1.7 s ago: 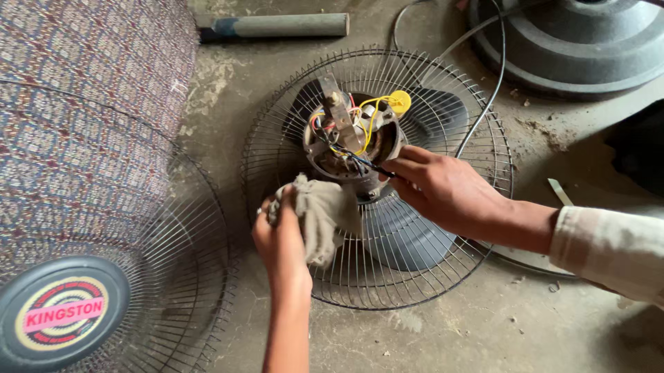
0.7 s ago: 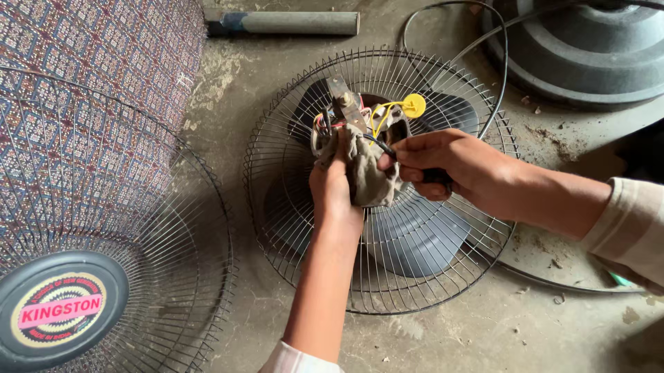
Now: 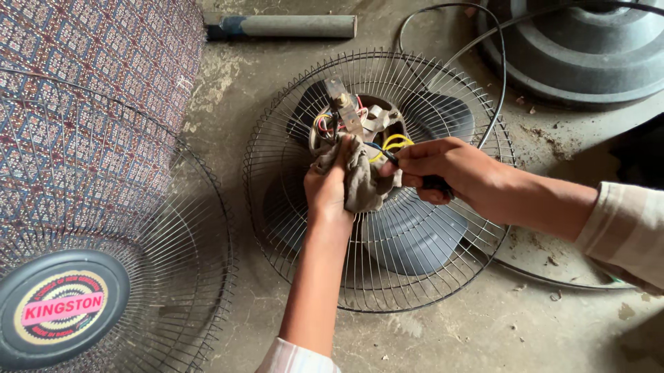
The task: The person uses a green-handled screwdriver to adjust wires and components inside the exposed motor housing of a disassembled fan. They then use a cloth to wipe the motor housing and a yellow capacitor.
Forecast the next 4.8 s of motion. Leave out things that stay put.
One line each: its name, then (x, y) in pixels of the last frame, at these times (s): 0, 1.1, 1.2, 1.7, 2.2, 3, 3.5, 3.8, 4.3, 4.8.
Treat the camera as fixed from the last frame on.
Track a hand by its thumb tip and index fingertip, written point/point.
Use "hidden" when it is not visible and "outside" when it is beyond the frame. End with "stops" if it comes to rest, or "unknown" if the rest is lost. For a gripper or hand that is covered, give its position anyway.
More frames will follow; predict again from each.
grey cloth rag: (363, 178) (340, 188) (339, 191) (332, 192) (310, 259) (380, 260) (444, 292) (432, 276) (407, 293) (433, 294)
yellow capacitor: (406, 181) (406, 181) (406, 181) (406, 181) (411, 177) (429, 247) (413, 259) (414, 263) (416, 271) (432, 264)
black power cord: (495, 116) (478, 110) stops
left hand: (346, 144)/(349, 143) (322, 154)/(327, 157) (322, 156)/(327, 162) (305, 169)/(304, 173) (272, 256)/(293, 246) (355, 257)/(349, 226) (447, 262)/(419, 228) (409, 251)/(419, 237) (371, 257)/(392, 250) (450, 300)/(395, 238)
right hand: (406, 161)/(393, 174) (429, 192)/(418, 196) (422, 222)/(410, 224) (422, 231)/(394, 214) (442, 211)/(404, 186) (412, 220)/(403, 224) (416, 230)/(397, 243) (456, 249)/(428, 244) (443, 276)/(427, 248) (436, 279)/(419, 251)

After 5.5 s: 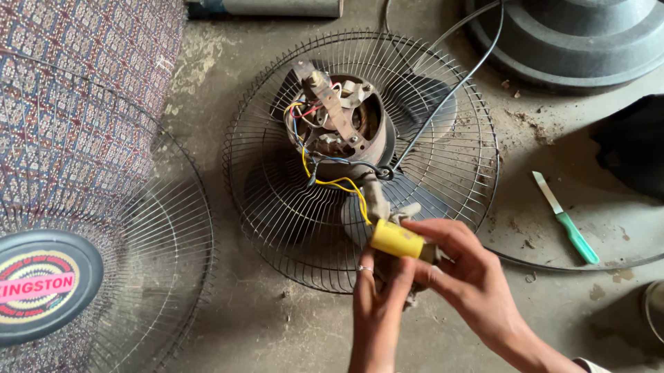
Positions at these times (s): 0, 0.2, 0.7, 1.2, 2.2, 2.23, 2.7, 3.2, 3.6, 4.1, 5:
grey cloth rag: (399, 259) (406, 264) (399, 237) (394, 228) (392, 221) (394, 221) (412, 233) (416, 237) (394, 234) (413, 240) (412, 238)
yellow capacitor: (396, 240) (388, 242) (375, 238) (375, 243) (377, 233) (377, 233) (376, 239) (371, 239) (372, 238) (371, 238) (365, 240)
left hand: (404, 259)/(383, 232) (399, 259)/(383, 230) (392, 255)/(375, 228) (390, 260)/(384, 236) (390, 258)/(381, 225) (392, 258)/(383, 227) (385, 257)/(381, 233) (375, 256)/(359, 217) stops
right hand: (416, 267)/(412, 226) (417, 285)/(412, 235) (419, 267)/(410, 234) (413, 257)/(401, 231) (404, 246)/(407, 219) (405, 240)/(408, 217) (426, 255)/(417, 222) (446, 242)/(440, 213) (405, 261)/(389, 229) (438, 258)/(415, 215) (449, 247)/(430, 204)

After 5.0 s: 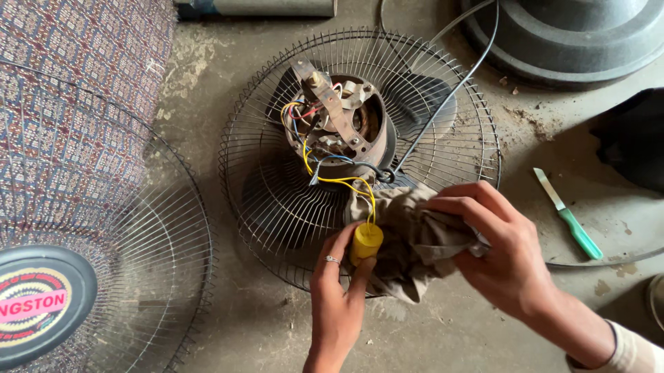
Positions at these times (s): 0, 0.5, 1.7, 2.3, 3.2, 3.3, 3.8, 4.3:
grey cloth rag: (415, 240) (376, 232) (388, 240) (385, 249) (386, 254) (387, 254) (393, 241) (424, 256)
yellow capacitor: (365, 243) hidden (354, 258) (359, 256) (361, 257) (362, 257) (361, 252) (373, 261)
left hand: (371, 259)/(358, 221) (367, 271)/(348, 231) (340, 261)/(359, 236) (352, 255)/(353, 210) (354, 251)/(360, 215) (350, 247)/(363, 216) (349, 251)/(342, 216) (373, 254)/(372, 229)
right hand: (453, 247)/(433, 205) (390, 271)/(366, 236) (409, 267)/(386, 228) (385, 266)/(371, 225) (399, 267)/(375, 228) (400, 264)/(375, 227) (417, 279)/(404, 252) (450, 235)/(441, 225)

